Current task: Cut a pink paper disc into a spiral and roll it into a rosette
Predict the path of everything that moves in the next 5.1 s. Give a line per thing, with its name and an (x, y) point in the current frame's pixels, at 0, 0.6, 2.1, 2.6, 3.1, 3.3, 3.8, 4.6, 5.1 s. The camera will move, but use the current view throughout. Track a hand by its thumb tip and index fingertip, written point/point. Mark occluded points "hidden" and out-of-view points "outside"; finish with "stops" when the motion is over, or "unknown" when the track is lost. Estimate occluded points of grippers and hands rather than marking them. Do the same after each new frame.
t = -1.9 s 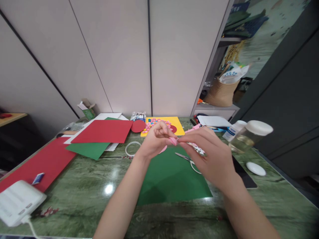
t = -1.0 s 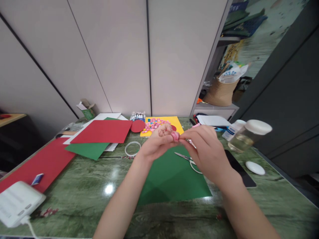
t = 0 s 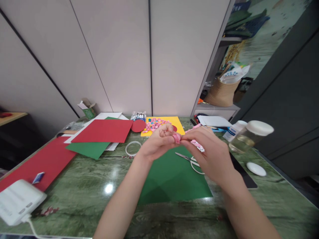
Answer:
pink paper rosette: (177, 137) (177, 138) (175, 140) (172, 145) (173, 142) (172, 142) (173, 141) (176, 147) (175, 147)
left hand: (177, 139)/(169, 134) (177, 139)/(170, 134) (175, 141)/(169, 134) (173, 146)/(163, 135) (174, 144)/(163, 135) (175, 142)/(163, 135) (176, 143)/(163, 135) (176, 150)/(166, 139) (176, 150)/(164, 138)
right hand: (182, 142)/(182, 144) (183, 141)/(182, 145) (182, 143)/(182, 144) (180, 145)/(185, 143) (177, 145)/(178, 142) (179, 145)/(178, 141) (180, 144)/(176, 139) (182, 143)/(177, 144) (184, 146)/(182, 147)

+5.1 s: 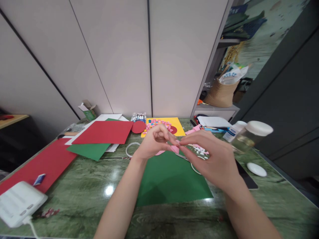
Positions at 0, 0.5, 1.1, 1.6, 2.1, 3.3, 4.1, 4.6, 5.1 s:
pink paper rosette: (175, 148) (175, 148) (175, 152) (173, 147) (179, 145) (187, 141) (192, 147) (191, 142) (193, 140)
left hand: (175, 151)/(164, 139) (175, 150)/(166, 139) (174, 155)/(165, 142) (173, 150)/(162, 138) (180, 148)/(170, 138) (185, 145)/(189, 139) (188, 151)/(186, 142) (186, 148)/(190, 142) (188, 151)/(190, 143)
right hand: (183, 147)/(182, 147) (182, 145)/(182, 150) (183, 144)/(184, 150) (201, 124)/(200, 127) (202, 125)/(202, 124) (193, 144)/(191, 141) (196, 144)/(198, 145) (194, 144)/(199, 145) (199, 144)/(202, 150)

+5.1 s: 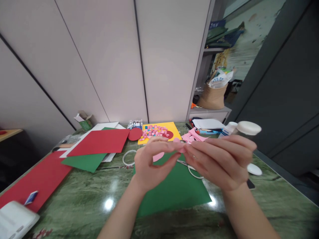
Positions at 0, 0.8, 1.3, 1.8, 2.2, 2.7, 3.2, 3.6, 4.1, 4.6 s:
pink paper rosette: (179, 145) (178, 143) (177, 145) (177, 147) (178, 148) (176, 146) (174, 146) (171, 141) (150, 128) (119, 127)
left hand: (177, 156)/(174, 149) (174, 146)/(164, 139) (173, 143)/(165, 139) (173, 146)/(169, 141) (176, 153)/(172, 141) (176, 151)/(166, 137) (177, 150)/(167, 137) (172, 143)/(164, 135) (151, 128)/(148, 128) (121, 127)/(112, 121)
right hand: (186, 149)/(188, 155) (184, 149)/(186, 154) (183, 147)/(183, 150) (181, 148)/(182, 147) (182, 148)/(183, 147) (181, 148)/(183, 148) (181, 146)/(180, 145) (173, 144)/(169, 138) (177, 134)/(178, 132) (188, 132)/(190, 132)

